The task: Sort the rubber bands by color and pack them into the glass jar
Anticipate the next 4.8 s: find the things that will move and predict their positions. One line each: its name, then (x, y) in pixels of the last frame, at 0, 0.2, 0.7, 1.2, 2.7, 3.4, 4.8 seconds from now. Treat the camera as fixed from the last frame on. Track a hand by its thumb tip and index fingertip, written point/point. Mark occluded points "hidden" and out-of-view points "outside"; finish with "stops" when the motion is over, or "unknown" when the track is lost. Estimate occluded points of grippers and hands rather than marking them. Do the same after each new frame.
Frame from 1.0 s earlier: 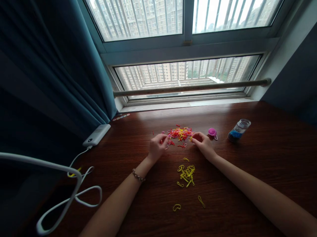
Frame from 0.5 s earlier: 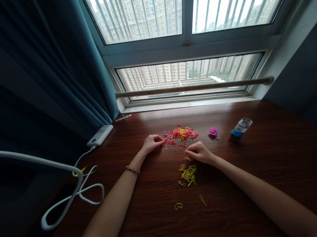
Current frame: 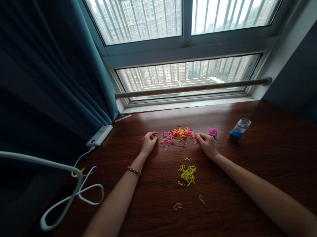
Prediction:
yellow rubber band: hidden hidden (193, 139) (183, 155) hidden hidden hidden
left hand: (157, 136)/(158, 134) (160, 140)/(161, 139) (161, 139)/(160, 138) (160, 135)/(160, 136) (179, 147)/(178, 143) (180, 149)/(180, 144) (167, 137)/(168, 137)
right hand: (197, 134)/(196, 142) (197, 134)/(196, 139) (194, 139)/(195, 140) (186, 155)/(184, 157) (188, 142)/(186, 138) (184, 147)/(181, 139) (185, 154)/(186, 157)

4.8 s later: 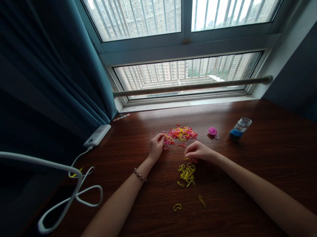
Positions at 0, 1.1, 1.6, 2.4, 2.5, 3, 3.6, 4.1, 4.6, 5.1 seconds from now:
yellow rubber band: (165, 135) (158, 130) (189, 162) hidden hidden hidden hidden hidden hidden hidden
yellow rubber band: hidden hidden hidden hidden hidden (172, 139) (163, 135) (162, 135) (187, 159) hidden
yellow rubber band: hidden hidden hidden (185, 147) (185, 147) (185, 147) (185, 147) (186, 162) hidden hidden
left hand: (167, 137)/(167, 137) (159, 133)/(157, 131) (189, 163)/(190, 162) (171, 144)/(176, 141) (171, 145)/(177, 141) (171, 142)/(172, 141) (163, 136)/(163, 137) (163, 136)/(163, 137) (185, 159)/(185, 160) (178, 147)/(180, 147)
right hand: (185, 154)/(186, 157) (190, 140)/(189, 146) (186, 144)/(181, 142) (188, 148)/(186, 150) (188, 148)/(186, 151) (188, 147)/(187, 150) (188, 147)/(187, 150) (188, 157)/(186, 162) (187, 142)/(184, 143) (183, 148)/(179, 140)

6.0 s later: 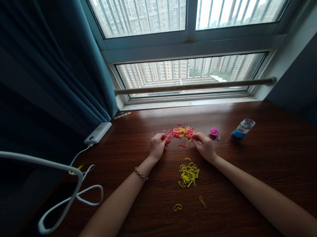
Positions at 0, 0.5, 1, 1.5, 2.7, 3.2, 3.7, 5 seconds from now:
yellow rubber band: (192, 138) (191, 140) (188, 143) hidden hidden hidden hidden hidden
left hand: (167, 139)/(167, 137) (162, 135)/(163, 133) (165, 136)/(166, 134) (189, 163)/(191, 164) (165, 139)/(165, 139) (163, 137)/(165, 135) (165, 136)/(165, 135) (175, 142)/(174, 139)
right hand: (193, 139)/(191, 139) (192, 139)/(192, 138) (190, 145)/(187, 146) (190, 143)/(186, 142) (192, 142)/(187, 141) (192, 141)/(189, 138) (188, 157)/(184, 155) (193, 138)/(188, 135)

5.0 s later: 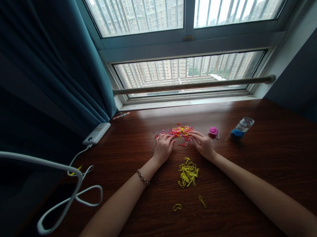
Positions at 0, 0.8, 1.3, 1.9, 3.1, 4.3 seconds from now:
left hand: (174, 142)/(174, 139) (176, 145)/(178, 144) (178, 144)/(181, 140) (173, 140)/(175, 137) (172, 141)/(173, 141) (176, 145)/(179, 142)
right hand: (192, 138)/(187, 135) (182, 147)/(178, 140) (182, 145)/(179, 139) (191, 138)/(186, 140) (192, 138)/(188, 135) (193, 137)/(189, 136)

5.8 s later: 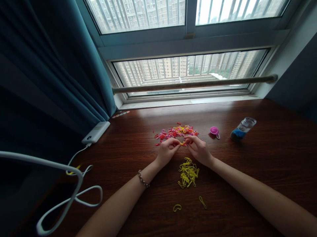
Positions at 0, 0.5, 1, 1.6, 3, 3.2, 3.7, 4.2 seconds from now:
yellow rubber band: (182, 144) (176, 139) (186, 157) hidden hidden hidden hidden hidden
left hand: (181, 145)/(180, 145) (176, 140)/(175, 140) (184, 151)/(184, 154) (186, 154)/(186, 156) (160, 136)/(159, 129) (157, 134)/(157, 129) (171, 141)/(176, 136) (170, 140)/(174, 138)
right hand: (189, 144)/(185, 138) (190, 142)/(187, 137) (192, 140)/(186, 138) (195, 137)/(190, 136) (185, 141)/(181, 139) (178, 140)/(174, 134) (179, 150)/(174, 150) (183, 140)/(181, 140)

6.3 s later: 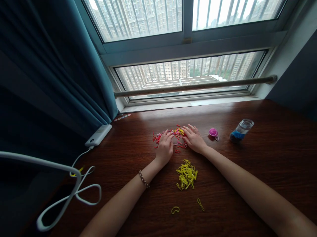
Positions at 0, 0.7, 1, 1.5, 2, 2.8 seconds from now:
left hand: (172, 142)/(176, 136) (174, 137)/(177, 138) (171, 136)/(171, 135) (171, 134)/(171, 131) (173, 135)/(170, 129) (170, 132)/(170, 131)
right hand: (183, 137)/(181, 130) (186, 135)/(184, 138) (187, 135)/(187, 135) stops

